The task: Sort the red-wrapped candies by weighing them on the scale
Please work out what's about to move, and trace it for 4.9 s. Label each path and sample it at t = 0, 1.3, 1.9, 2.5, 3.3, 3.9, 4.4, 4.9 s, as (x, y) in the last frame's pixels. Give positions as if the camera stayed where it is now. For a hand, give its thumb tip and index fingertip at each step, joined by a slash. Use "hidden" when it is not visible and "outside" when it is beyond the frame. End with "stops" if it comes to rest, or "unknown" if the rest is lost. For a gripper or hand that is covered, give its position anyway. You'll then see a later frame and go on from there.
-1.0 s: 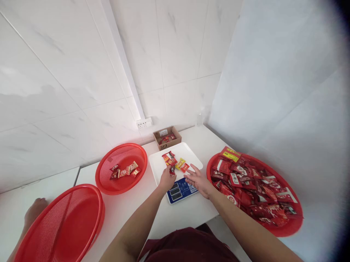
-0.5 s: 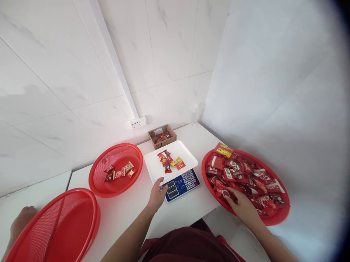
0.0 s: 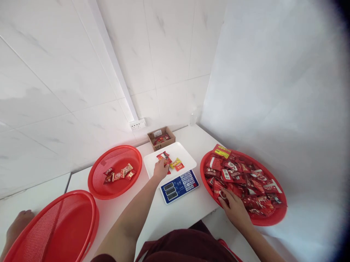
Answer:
small dark red candy: (167, 171) (167, 171) (167, 171) (167, 171) (167, 171) (166, 170) (186, 208) (234, 199)
left hand: (168, 164)/(166, 158) (175, 185)/(173, 176) (168, 203)/(167, 194) (155, 208)/(155, 200) (131, 186)/(127, 179) (170, 172)/(164, 168) (189, 217)/(186, 206) (175, 170)/(167, 158)
right hand: (220, 197)/(219, 189) (229, 180)/(227, 172) (192, 164)/(191, 165) (212, 195)/(209, 189) (212, 197)/(210, 191) (211, 198)/(209, 191) (188, 213)/(183, 202) (224, 195)/(225, 191)

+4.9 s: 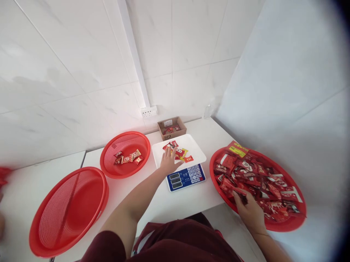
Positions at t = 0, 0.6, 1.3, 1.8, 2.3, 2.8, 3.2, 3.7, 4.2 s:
red plastic basket: (125, 154) (125, 154) (125, 154) (129, 161) (116, 210) (64, 204) stops
red plastic basket: (69, 211) (69, 211) (69, 211) (63, 214) (73, 176) (127, 158) (127, 154) stops
left hand: (183, 161)/(176, 148) (185, 163)/(180, 148) (156, 159)/(150, 150) (111, 178)/(100, 175) (93, 188)/(98, 175) (101, 179)/(107, 164) unknown
right hand: (233, 193)/(234, 189) (233, 193)/(234, 191) (233, 193)/(234, 193) (231, 194)/(237, 198) (231, 194)/(235, 196) stops

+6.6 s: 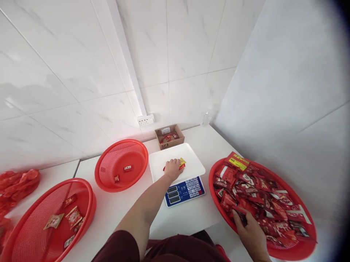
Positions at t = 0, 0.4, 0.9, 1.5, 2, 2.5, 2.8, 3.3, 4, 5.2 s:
small dark red candy: (243, 219) (242, 217) (191, 171) (175, 161) stops
red candy with white label: hidden hidden hidden hidden hidden (258, 190) (215, 190) (164, 170) stops
red and white candy: hidden hidden hidden hidden hidden hidden hidden (205, 195) (179, 171) (179, 171)
red candy packet with round emblem: hidden hidden hidden hidden hidden hidden hidden (200, 205) (160, 196) (169, 206)
yellow candy: (182, 162) (144, 153) (120, 157) stops
left hand: (183, 168)/(179, 163) (147, 158)/(142, 154) (160, 185)/(154, 175) (167, 201)/(165, 190) (185, 205)/(183, 194) (200, 211)/(198, 198) (233, 209)/(223, 192) (177, 176)/(173, 173) (162, 192)/(162, 191) (175, 203)/(172, 202)
right hand: (233, 211)/(234, 210) (233, 212)/(234, 211) (192, 176)/(192, 168) (263, 223)/(264, 212) (256, 201)/(246, 186) (273, 189)/(271, 181) (244, 204)/(236, 196) (204, 200)/(201, 195) (187, 178)/(188, 170) (240, 187)/(238, 180)

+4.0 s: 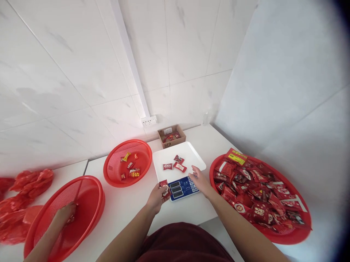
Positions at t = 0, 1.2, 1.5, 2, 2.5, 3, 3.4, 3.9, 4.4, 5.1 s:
red plastic basket: (65, 220) (65, 220) (65, 220) (65, 220) (65, 220) (65, 220) (65, 220) (69, 216) (96, 188) (121, 163)
red plastic basket: (127, 163) (127, 163) (127, 163) (127, 163) (127, 163) (127, 163) (127, 163) (128, 165) (119, 175) (79, 219)
red candy packet with round emblem: (165, 190) (173, 199) (169, 200) (164, 202) (169, 167) (170, 158) stops
red candy with white round logo: hidden (235, 182) (188, 169) (177, 173) stops
red candy packet: hidden (246, 180) (195, 166) (186, 158) stops
yellow candy: (126, 156) (126, 156) (126, 156) (126, 156) (126, 156) (126, 156) (126, 156) (126, 156) (117, 176) (89, 242)
left hand: (167, 185)/(167, 184) (179, 195)/(176, 194) (173, 196)/(171, 195) (168, 198)/(166, 196) (173, 163)/(168, 161) (171, 201)/(169, 200) (150, 184)/(146, 178) (117, 182)/(101, 180) unknown
right hand: (190, 172)/(191, 166) (238, 179)/(237, 174) (189, 166)/(189, 164) (188, 163)/(192, 157) (216, 199)/(212, 195) (229, 199)/(225, 195) (218, 198)/(218, 190) stops

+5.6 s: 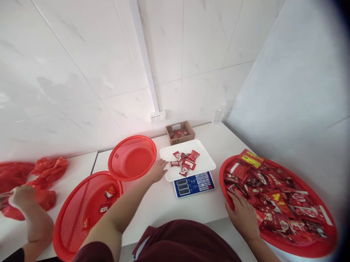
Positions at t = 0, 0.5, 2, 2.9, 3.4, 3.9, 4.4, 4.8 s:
red candy with white round logo: (184, 171) (184, 171) (148, 152) (129, 171) stops
red candy packet: (194, 156) (194, 156) (147, 147) (138, 168) stops
white packet with red characters: hidden hidden hidden hidden hidden (214, 197) (169, 194) (169, 192)
dark red candy packet: hidden hidden hidden hidden hidden (219, 166) (184, 164) (184, 162)
red packet with round seal: hidden hidden hidden hidden hidden (227, 186) (197, 172) (202, 178)
left hand: (165, 169)/(168, 163) (156, 160)/(159, 155) (149, 150)/(147, 147) (182, 181)/(180, 173) (188, 187)/(189, 181) (217, 191)/(214, 186) (171, 189)/(170, 185) (170, 191)/(169, 187)
right hand: (227, 201)/(227, 192) (226, 201)/(227, 192) (226, 200)/(227, 192) (256, 192)/(261, 186) (266, 184)/(265, 189) (223, 169)/(223, 178) (194, 160)/(192, 166) unknown

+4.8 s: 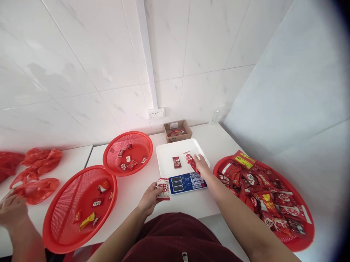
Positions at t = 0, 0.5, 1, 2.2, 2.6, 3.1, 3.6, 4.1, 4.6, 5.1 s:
white packet with red characters: (163, 188) (178, 154) (178, 150) stops
red packet with round seal: (196, 176) (202, 183) (194, 192) (177, 166) stops
small red candy: hidden hidden hidden hidden hidden hidden hidden (202, 201) (189, 165) (189, 165)
small red and silver candy: hidden hidden hidden hidden hidden hidden hidden (190, 193) (172, 192) (189, 200)
left hand: (165, 187)/(164, 183) (179, 157)/(174, 151) (194, 186)/(190, 186) (182, 183)/(178, 180) (184, 190)/(180, 187) (181, 190)/(178, 187) (182, 193)/(180, 189) (197, 196)/(195, 189) (177, 192)/(172, 189) (190, 197)/(185, 195)

